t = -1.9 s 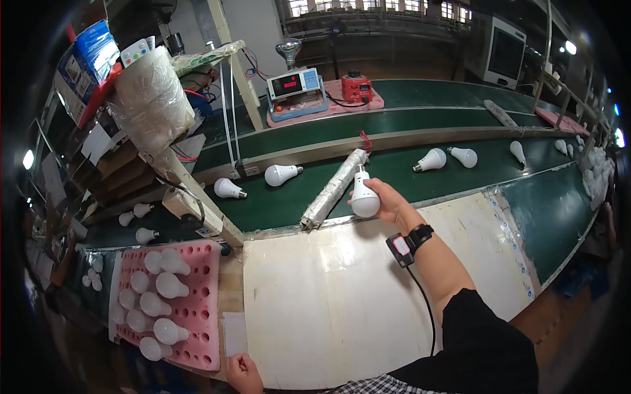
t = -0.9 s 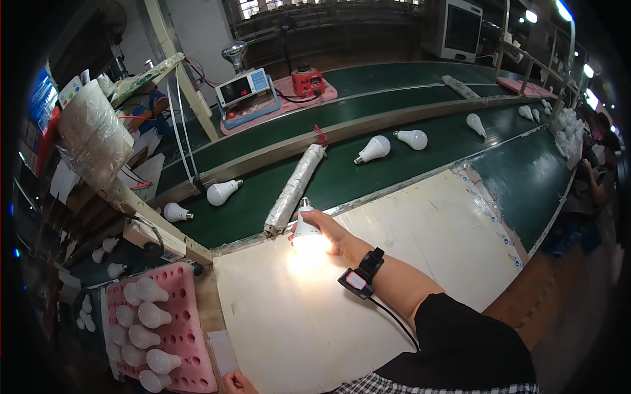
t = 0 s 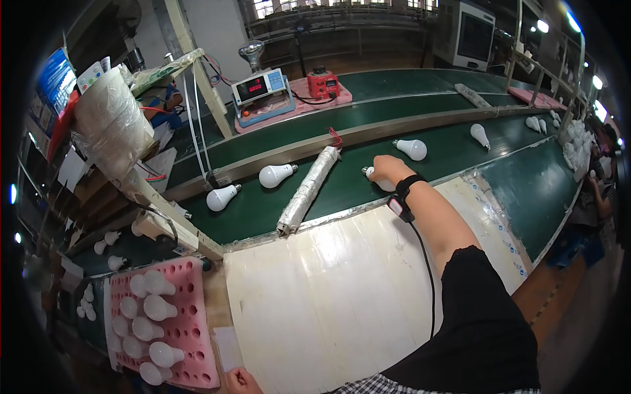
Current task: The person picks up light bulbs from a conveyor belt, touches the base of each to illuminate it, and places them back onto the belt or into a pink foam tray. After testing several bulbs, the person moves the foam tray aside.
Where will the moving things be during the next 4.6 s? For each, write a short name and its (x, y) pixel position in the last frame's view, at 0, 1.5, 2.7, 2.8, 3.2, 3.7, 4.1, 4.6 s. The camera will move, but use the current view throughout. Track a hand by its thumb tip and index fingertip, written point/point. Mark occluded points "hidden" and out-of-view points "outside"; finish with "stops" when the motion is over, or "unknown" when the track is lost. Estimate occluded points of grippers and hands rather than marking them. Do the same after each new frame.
white light bulb: (381, 178) (335, 223) (250, 187) stops
white light bulb: (411, 149) (411, 149) (331, 218) (327, 230) (319, 235) (323, 242) (325, 239) (275, 183)
right hand: (374, 177)/(379, 170) (334, 207)/(324, 205) (339, 200)/(322, 199) (329, 213)/(314, 212) (321, 218)/(308, 223) (320, 224)/(313, 226) (322, 224)/(313, 223) (309, 174)/(308, 172)

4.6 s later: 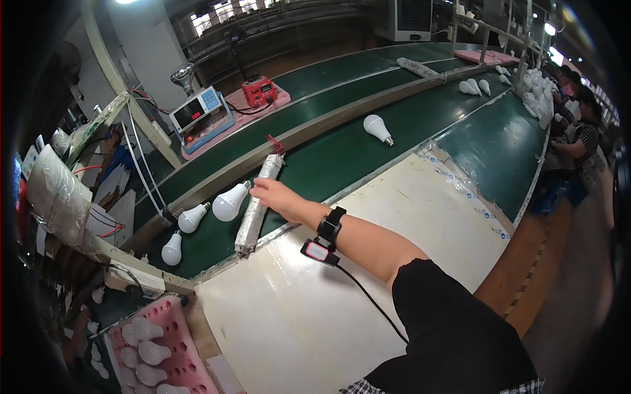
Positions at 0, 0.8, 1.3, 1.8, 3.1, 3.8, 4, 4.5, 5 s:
white light bulb: (377, 128) (297, 161) (206, 301) (209, 306) hidden hidden hidden hidden hidden
left hand: outside (242, 393)/outside outside outside outside outside outside outside outside
right hand: (250, 191)/(250, 187) (312, 146)/(319, 144) (251, 242)/(244, 242) (252, 254)/(243, 249) (278, 289)/(273, 284) (275, 298)/(274, 300) (282, 292)/(279, 290) (275, 311)/(272, 302) (275, 320)/(268, 308)

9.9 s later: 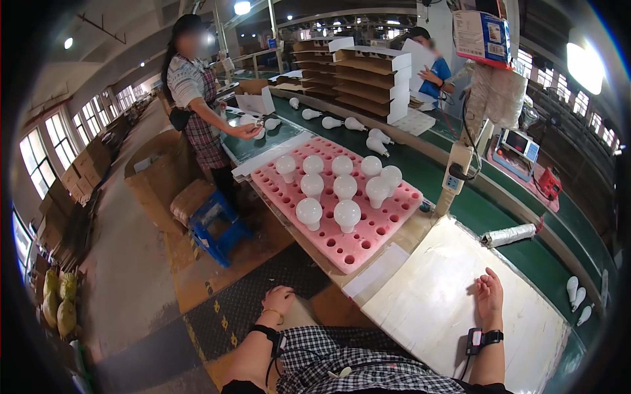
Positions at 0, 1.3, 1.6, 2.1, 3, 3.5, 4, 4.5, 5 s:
white light bulb: hidden (262, 143) (281, 170) (373, 260) (445, 299) (443, 294) (445, 291) stops
white light bulb: (572, 288) (572, 288) (572, 288) (572, 288) (548, 266) (531, 246) (522, 243) (528, 243) (536, 241)
left hand: (291, 295)/(290, 291) (260, 150)/(261, 134) (285, 172)/(279, 154) (389, 257)/(380, 240) (448, 301)/(452, 291) (444, 294)/(444, 282) (447, 289)/(444, 280) (444, 287)/(442, 277) (441, 288)/(440, 278)
right hand: (489, 277)/(487, 269) (489, 274)/(487, 268) (489, 274)/(487, 267) (492, 275)/(488, 268) (551, 274)/(559, 268) (536, 248)/(530, 248) (521, 251)/(515, 247) (515, 252)/(512, 248) (515, 252)/(511, 249)

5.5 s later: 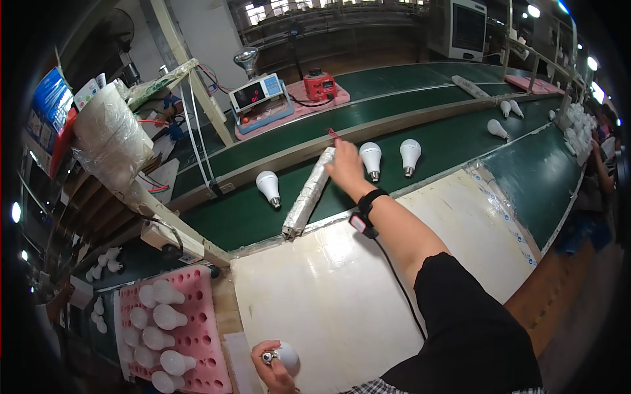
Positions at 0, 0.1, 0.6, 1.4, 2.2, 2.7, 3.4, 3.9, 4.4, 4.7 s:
white light bulb: (281, 358) (280, 357) (280, 358) (281, 357) (279, 359) (281, 360) (274, 350) (269, 343) (371, 280) (511, 224)
white light bulb: (371, 159) (363, 153) (326, 204) (322, 206) (245, 206) stops
white light bulb: (410, 155) (410, 155) (410, 155) (410, 155) (365, 172) (324, 237) (310, 256) (254, 212) (287, 183) (287, 183)
left hand: (277, 359)/(273, 344) (277, 359)/(273, 344) (276, 358)/(270, 345) (277, 358)/(271, 345) (277, 359)/(270, 343) (279, 360)/(273, 347) (281, 348)/(269, 340) (272, 333)/(260, 325) (325, 322)/(321, 306) (337, 326)/(331, 312)
right hand: (328, 166)/(339, 138) (358, 167)/(368, 140) (331, 205)/(321, 205) (317, 221)/(318, 218) (367, 180)/(360, 174) (326, 222)/(316, 211) (320, 231)/(308, 224) (292, 200)/(285, 200) (374, 304)/(368, 271) (516, 210)/(508, 217)

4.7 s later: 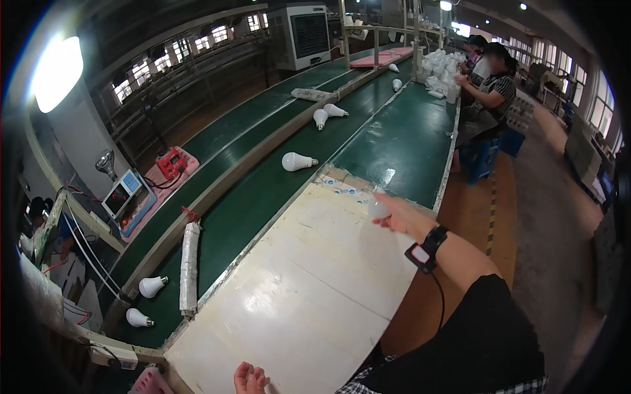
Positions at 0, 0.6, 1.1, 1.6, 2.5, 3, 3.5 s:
white light bulb: (298, 162) (298, 162) (272, 176) (210, 263) (215, 345) (214, 344) (175, 331)
left hand: (254, 375)/(247, 364) (253, 376)/(253, 368) (248, 374)/(250, 367) outside/(242, 388) outside stops
right hand: (375, 195)/(374, 203) (311, 196)/(309, 186) (289, 186)/(291, 172) (224, 236)/(215, 246) (215, 323)/(206, 318) (215, 324)/(207, 318) (182, 301)/(184, 307)

